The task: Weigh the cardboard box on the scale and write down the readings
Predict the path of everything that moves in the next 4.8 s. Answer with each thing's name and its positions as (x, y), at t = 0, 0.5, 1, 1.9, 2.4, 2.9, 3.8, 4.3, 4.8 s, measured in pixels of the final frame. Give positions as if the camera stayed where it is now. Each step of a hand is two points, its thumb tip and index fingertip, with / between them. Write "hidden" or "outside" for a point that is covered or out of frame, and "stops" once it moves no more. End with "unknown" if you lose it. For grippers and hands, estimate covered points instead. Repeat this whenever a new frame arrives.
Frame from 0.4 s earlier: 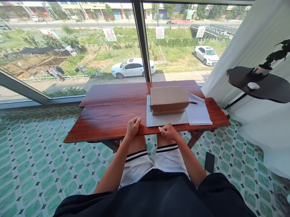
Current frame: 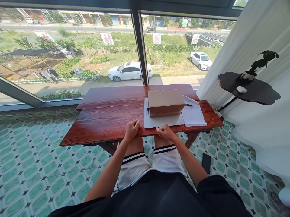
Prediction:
brown cardboard box: (166, 102) (166, 102) (165, 102) (164, 101) (151, 101) (129, 104) (116, 110) stops
left hand: (140, 121)/(135, 127) (140, 111)/(138, 103) (150, 103)/(144, 98) (150, 104)/(148, 98) (134, 106)/(134, 99) (111, 113)/(109, 105) (98, 120)/(95, 114) (98, 121)/(95, 114) (98, 120)/(93, 115)
right hand: (156, 129)/(162, 137) (182, 107)/(181, 103) (181, 103)/(185, 99) (180, 104)/(182, 99) (168, 103)/(170, 97) (148, 104)/(150, 99) (134, 108)/(137, 102) stops

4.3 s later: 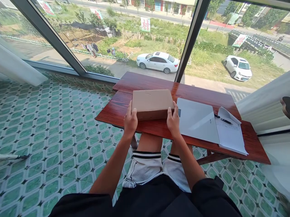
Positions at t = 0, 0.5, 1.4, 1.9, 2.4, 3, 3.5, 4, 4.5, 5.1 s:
brown cardboard box: (153, 104) (152, 104) (160, 102) stops
black pen: (223, 119) (223, 119) (223, 119) (223, 119) (223, 119) (223, 119) (223, 119) (223, 119) (222, 118) (242, 118)
left hand: (134, 109)/(132, 100) (134, 108)/(129, 101) (137, 107)/(131, 97) (191, 120)/(194, 109) (231, 163)/(237, 163) (230, 180)/(229, 181) (228, 175)/(228, 175) (227, 162)/(233, 160) stops
right hand: (170, 108)/(173, 102) (170, 108)/(173, 101) (176, 108)/(174, 103) (190, 116)/(185, 122) (199, 123)/(196, 129) (212, 126)/(209, 130) (223, 125)/(218, 127) (228, 120)/(228, 116) (225, 121)/(225, 120) (241, 117)/(244, 119)

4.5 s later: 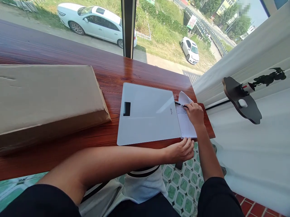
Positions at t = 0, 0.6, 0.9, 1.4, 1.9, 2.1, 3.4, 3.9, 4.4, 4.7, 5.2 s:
black pen: (183, 105) (199, 104) (198, 111) (195, 116) (196, 114) stops
right hand: (185, 108)/(185, 106) (199, 103)/(200, 104) (192, 104)/(191, 105) (184, 110)/(184, 114) stops

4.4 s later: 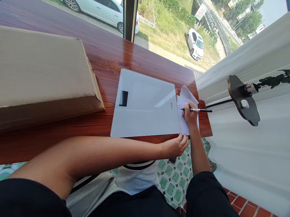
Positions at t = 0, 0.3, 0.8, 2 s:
black pen: (197, 110) (196, 110) (196, 110) (196, 103)
right hand: (186, 104)/(185, 110) (185, 104)/(184, 110) (185, 104)/(185, 111) (198, 105)/(203, 102)

